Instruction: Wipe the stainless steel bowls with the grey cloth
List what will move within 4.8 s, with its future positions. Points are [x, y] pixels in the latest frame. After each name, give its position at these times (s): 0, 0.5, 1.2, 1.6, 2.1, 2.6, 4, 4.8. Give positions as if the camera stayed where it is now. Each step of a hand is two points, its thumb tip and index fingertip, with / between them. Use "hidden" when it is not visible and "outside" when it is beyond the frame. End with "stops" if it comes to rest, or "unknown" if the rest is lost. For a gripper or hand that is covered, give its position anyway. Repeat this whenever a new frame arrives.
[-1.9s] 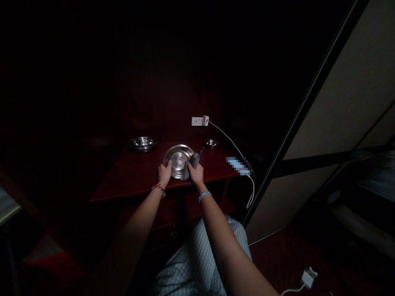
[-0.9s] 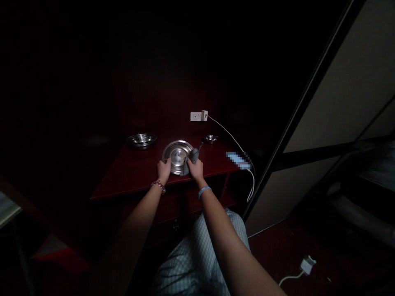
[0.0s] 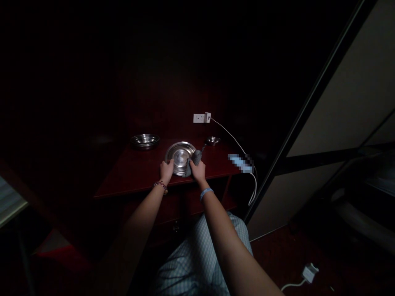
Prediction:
grey cloth: [195, 159] [194, 160] [195, 160] [195, 159] [200, 157] [192, 160] [187, 147] [197, 143]
right hand: [190, 160]/[190, 160] [190, 160]/[190, 160] [191, 160]/[190, 160] [191, 160]/[190, 160] [194, 157]/[193, 158] [189, 160]/[191, 158] [191, 146]/[189, 144] [195, 138]/[195, 141]

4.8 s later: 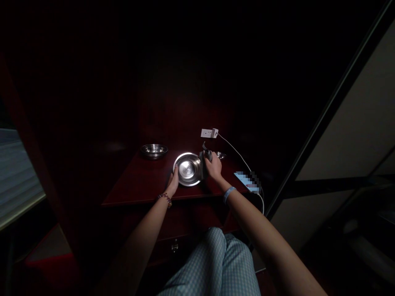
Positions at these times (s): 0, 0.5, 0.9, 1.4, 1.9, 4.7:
grey cloth: [206, 158] [190, 168] [188, 174] [190, 178] [189, 180] [204, 171]
right hand: [205, 153]/[205, 156] [197, 160]/[199, 153] [195, 181]/[187, 170] [194, 189]/[193, 184] [185, 197]/[183, 182] [203, 175]/[201, 169]

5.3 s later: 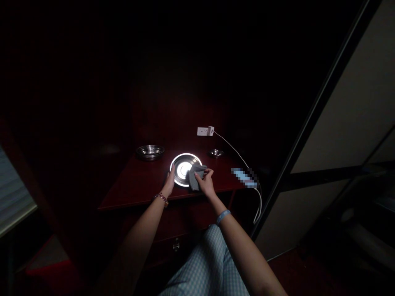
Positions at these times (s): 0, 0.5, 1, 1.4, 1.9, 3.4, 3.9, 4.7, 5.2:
grey cloth: [196, 174] [194, 171] [192, 173] [196, 170] [190, 173] [187, 174] stops
right hand: [196, 172]/[204, 170] [192, 170]/[192, 172] [192, 170]/[193, 170] [197, 167]/[196, 168] [192, 169]/[192, 171] [189, 172]/[187, 173] stops

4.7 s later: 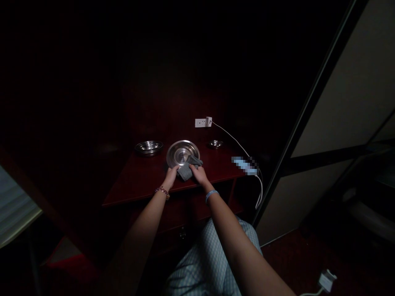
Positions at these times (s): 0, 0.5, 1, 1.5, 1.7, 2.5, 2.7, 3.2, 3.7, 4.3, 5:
left hand: [179, 165]/[180, 163] [172, 160]/[171, 161] [183, 164]/[183, 161] [177, 163]/[178, 162] stops

